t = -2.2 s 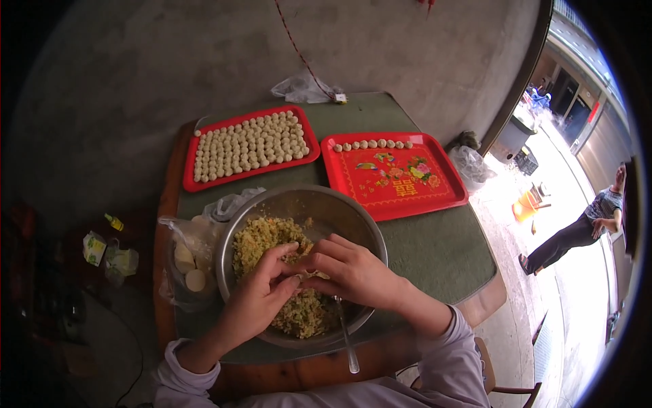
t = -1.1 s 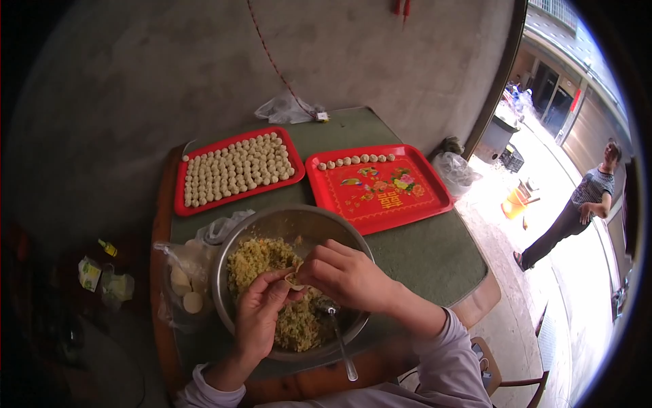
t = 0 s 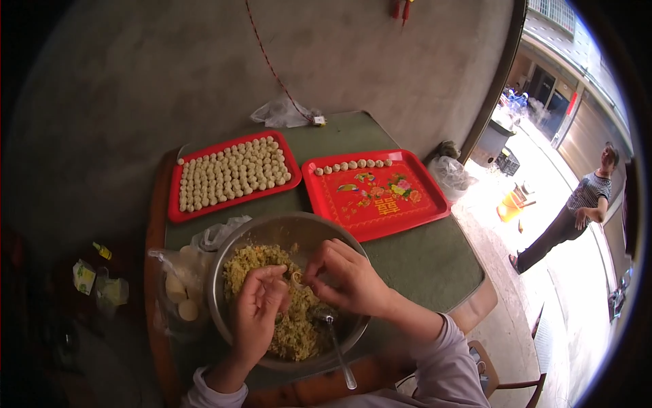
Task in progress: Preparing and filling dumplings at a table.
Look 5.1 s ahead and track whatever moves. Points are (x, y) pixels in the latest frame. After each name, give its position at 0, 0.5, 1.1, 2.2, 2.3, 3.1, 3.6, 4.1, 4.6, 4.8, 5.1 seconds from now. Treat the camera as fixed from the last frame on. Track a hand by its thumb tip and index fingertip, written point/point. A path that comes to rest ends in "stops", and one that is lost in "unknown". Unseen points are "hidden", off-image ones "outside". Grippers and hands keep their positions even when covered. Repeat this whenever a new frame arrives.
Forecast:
small round filled dumpling: (293, 275) (295, 278) (296, 280) (297, 286) (298, 286) (296, 284) (298, 293) (296, 287) (293, 294) stops
left hand: (277, 282)/(286, 272) (283, 287)/(281, 273) (290, 287)/(291, 275) (289, 288)/(294, 279) (289, 290)/(294, 280) (287, 287)/(292, 277) (287, 291)/(296, 285) (286, 285)/(291, 277) (282, 287)/(289, 286) stops
right hand: (315, 280)/(316, 275) (311, 282)/(313, 273) (313, 293)/(313, 282) (313, 292)/(318, 282) (313, 291)/(318, 280) (311, 289)/(312, 282) (311, 294)/(310, 285) (312, 290)/(312, 283) (307, 297)/(316, 287) (310, 300)/(315, 291) (312, 297)/(309, 285)

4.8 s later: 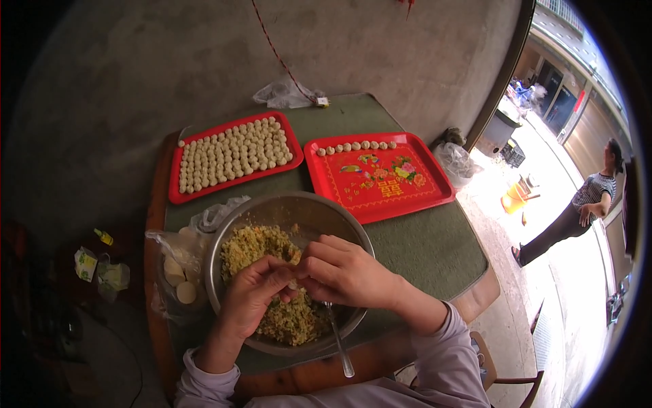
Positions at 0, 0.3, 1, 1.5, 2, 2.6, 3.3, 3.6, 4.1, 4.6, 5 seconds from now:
left hand: (283, 270)/(292, 270) (284, 267)/(291, 265) (278, 265)/(286, 256) (284, 269)/(290, 267) (281, 266)/(287, 263) (282, 266)/(288, 263) (285, 267)/(286, 260) stops
right hand: (309, 283)/(314, 273) (312, 280)/(308, 267) (314, 264)/(312, 256) (312, 282)/(313, 271) (310, 275)/(310, 265) (317, 265)/(319, 255) (307, 275)/(306, 269) (315, 266)/(313, 258) (308, 272)/(305, 264) (322, 260)/(316, 252) (308, 269)/(311, 262)

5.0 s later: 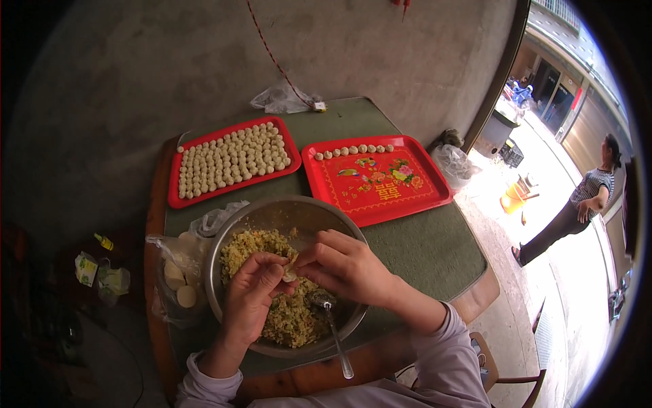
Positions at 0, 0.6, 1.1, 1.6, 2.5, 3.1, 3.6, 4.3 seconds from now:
left hand: (276, 268)/(283, 261) (284, 272)/(296, 267) (279, 271)/(289, 262) (284, 272)/(290, 264) (284, 271)/(286, 263) (287, 276)/(287, 255) (293, 283)/(288, 261) (287, 274)/(288, 257)
right hand: (307, 271)/(310, 264) (311, 277)/(312, 270) (316, 258)/(317, 251) (309, 274)/(306, 269) (308, 282)/(304, 264) (313, 273)/(308, 262) (314, 272)/(310, 264) (316, 266)/(312, 260)

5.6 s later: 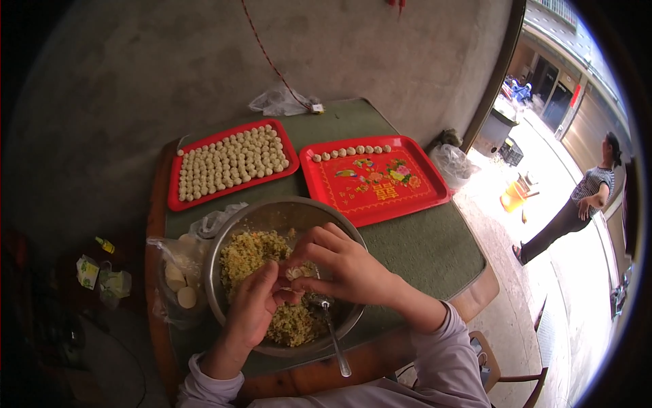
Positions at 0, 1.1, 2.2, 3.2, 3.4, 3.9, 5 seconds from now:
small round filled dumpling: (293, 273) (277, 308) hidden hidden hidden hidden (320, 162)
left hand: (268, 264)/(292, 260) (266, 260)/(305, 247) (257, 257)/(294, 250) (239, 250)/(272, 242) stops
right hand: (301, 284)/(294, 263) (297, 313)/(287, 300) (286, 313)/(279, 299) (323, 167)/(327, 164) (318, 165)/(322, 161) (319, 164)/(326, 163) (319, 163)/(323, 159)

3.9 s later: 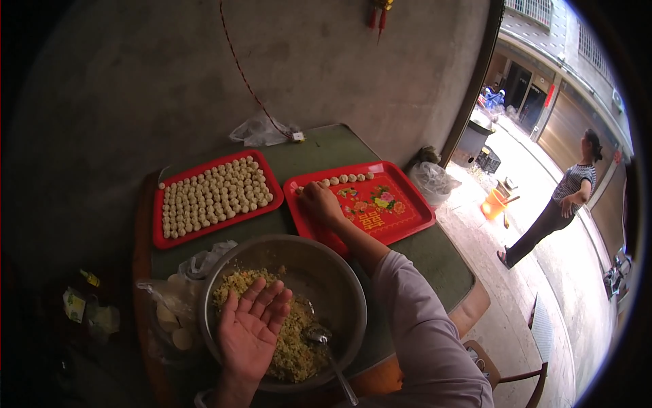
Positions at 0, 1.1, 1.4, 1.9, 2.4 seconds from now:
left hand: (231, 292)/(262, 281) (233, 292)/(264, 283) (244, 295)/(264, 286) (287, 322)/(296, 314) (291, 335)/(301, 324)
right hand: (302, 194)/(309, 193) (302, 193)/(306, 189) (320, 202)/(318, 199) (327, 219)/(323, 220) (303, 304)/(299, 301)

